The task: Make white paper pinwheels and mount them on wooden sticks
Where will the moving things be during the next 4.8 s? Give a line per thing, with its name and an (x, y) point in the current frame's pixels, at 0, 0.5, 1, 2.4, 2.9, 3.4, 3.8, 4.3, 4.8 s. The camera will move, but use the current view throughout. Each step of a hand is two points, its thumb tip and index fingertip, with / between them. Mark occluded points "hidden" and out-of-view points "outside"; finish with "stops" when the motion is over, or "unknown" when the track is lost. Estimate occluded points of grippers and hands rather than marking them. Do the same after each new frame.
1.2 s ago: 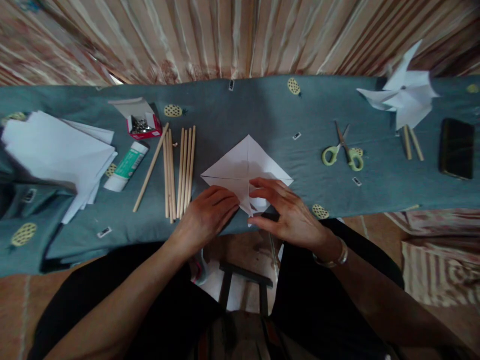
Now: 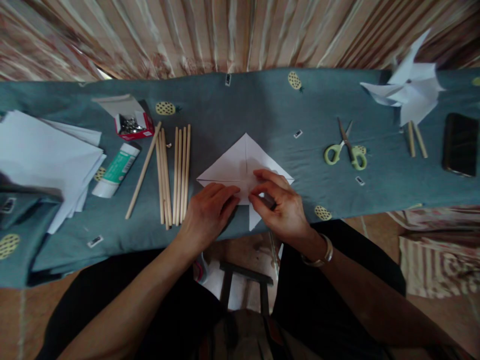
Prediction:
left hand: (238, 197)/(239, 194) (237, 194)/(239, 193) (237, 192)/(238, 194) (240, 196)/(242, 199) (244, 202)/(243, 200) (230, 194)/(236, 191) (250, 212)/(248, 204) (225, 191)/(231, 184) (228, 191)/(231, 188)
right hand: (253, 197)/(251, 197) (259, 195)/(247, 192) (258, 197)/(244, 189) (252, 196)/(239, 185) (266, 187)/(248, 178) (279, 181)/(271, 164) (277, 186)/(270, 171) (275, 186)/(268, 172) (268, 193)/(258, 183)

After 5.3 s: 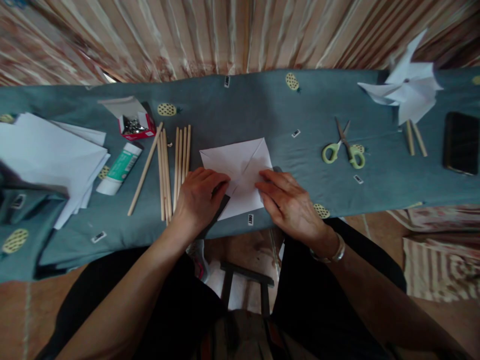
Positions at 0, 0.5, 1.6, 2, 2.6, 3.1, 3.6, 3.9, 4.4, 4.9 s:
left hand: (226, 181)/(230, 183) (235, 198)/(232, 174) (235, 208)/(236, 208) (235, 213)/(240, 209) (231, 213)/(243, 205) (232, 213)/(245, 207) (232, 214)/(246, 208) (233, 213)/(245, 208) (233, 213)/(243, 209) (235, 209)/(243, 208)
right hand: (263, 194)/(253, 186) (254, 207)/(252, 186) (261, 199)/(256, 198) (245, 185)/(243, 186) (240, 181)/(239, 183) (240, 180)/(239, 182) (240, 181)/(239, 182) (241, 181)/(236, 181) (237, 186)/(226, 179) (239, 189)/(224, 178)

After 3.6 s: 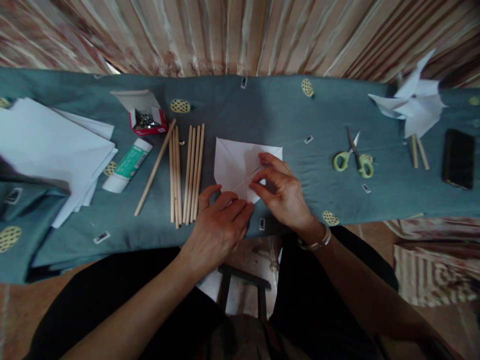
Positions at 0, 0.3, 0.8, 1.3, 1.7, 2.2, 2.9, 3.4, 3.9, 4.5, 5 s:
white paper square with diagonal cuts (pinwheel): (247, 176) (248, 175) (247, 175) (247, 177) (248, 174) (251, 177) (254, 179) (255, 180) (257, 181) (252, 181) (252, 180)
left hand: (245, 218)/(260, 212) (247, 216)/(259, 212) (247, 216)/(257, 213) (249, 212)/(256, 212) (251, 209)/(255, 205) (234, 193)/(246, 194) (258, 214)/(258, 210) (255, 212)/(254, 214) (252, 213)/(254, 214) (254, 220)/(259, 218) (256, 222)/(256, 218)
right hand: (253, 183)/(252, 184) (254, 184)/(249, 184) (251, 189)/(239, 181) (252, 192)/(237, 180) (284, 165)/(279, 138) (279, 160)/(277, 141) (284, 176)/(282, 161) (299, 201)/(280, 192) (290, 202)/(286, 201) (268, 187)/(262, 190) (258, 183)/(254, 185)

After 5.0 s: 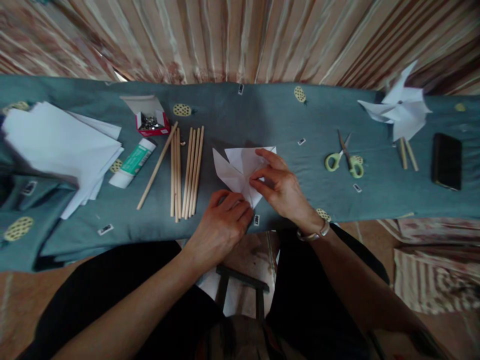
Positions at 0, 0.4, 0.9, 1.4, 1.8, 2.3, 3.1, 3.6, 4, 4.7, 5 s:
white paper square with diagonal cuts (pinwheel): (247, 178) (246, 178) (246, 178) (246, 178) (245, 177) (245, 178) (247, 178) (253, 169) (254, 168) (248, 182) (248, 182)
right hand: (252, 181)/(249, 183) (253, 180)/(249, 183) (252, 180)/(249, 182) (252, 182)/(248, 182) (255, 184)/(241, 187) (263, 190)/(242, 183) (262, 191)/(244, 184) (281, 173)/(266, 158) (279, 155)/(275, 136) (279, 183)/(277, 172) (287, 179)/(281, 171)

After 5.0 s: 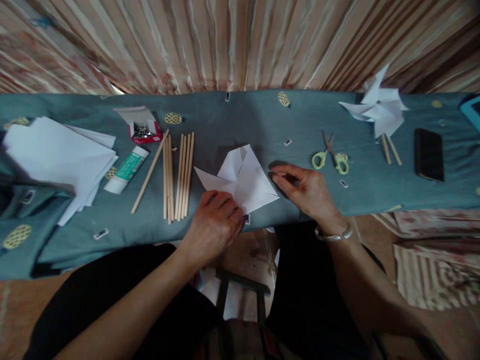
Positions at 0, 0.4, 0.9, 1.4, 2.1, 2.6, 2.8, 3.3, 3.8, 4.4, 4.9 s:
left hand: (241, 214)/(242, 214) (236, 212)/(236, 212) (234, 213)/(235, 214) (244, 222)/(256, 211) (240, 224)/(250, 216) (240, 221)/(246, 213) (239, 219)/(242, 215) (238, 219)/(243, 210) stops
right hand: (275, 178)/(269, 172) (267, 207)/(261, 190) (270, 204)/(268, 203) (263, 202)/(262, 202) (248, 192)/(243, 196) (256, 193)/(251, 188) (257, 192)/(252, 189) (246, 190)/(247, 193) (245, 188)/(246, 193) (245, 188)/(245, 193) (245, 188)/(241, 189)

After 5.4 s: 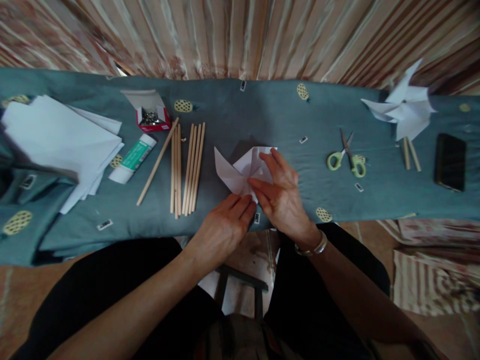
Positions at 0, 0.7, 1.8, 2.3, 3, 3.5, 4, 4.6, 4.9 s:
left hand: (247, 219)/(254, 207) (245, 219)/(251, 212) (248, 214)/(252, 206) (236, 199)/(241, 194) (240, 195)/(248, 190) (239, 197)/(248, 190) (235, 198)/(243, 189) (238, 204)/(251, 195) (240, 205)/(251, 196)
right hand: (256, 187)/(248, 187) (250, 192)/(230, 179) (276, 171)/(278, 149) (276, 173)/(276, 158) (289, 176)/(280, 162) (277, 178)/(260, 168) (272, 178)/(261, 166) (270, 186)/(264, 187) (263, 178)/(254, 179)

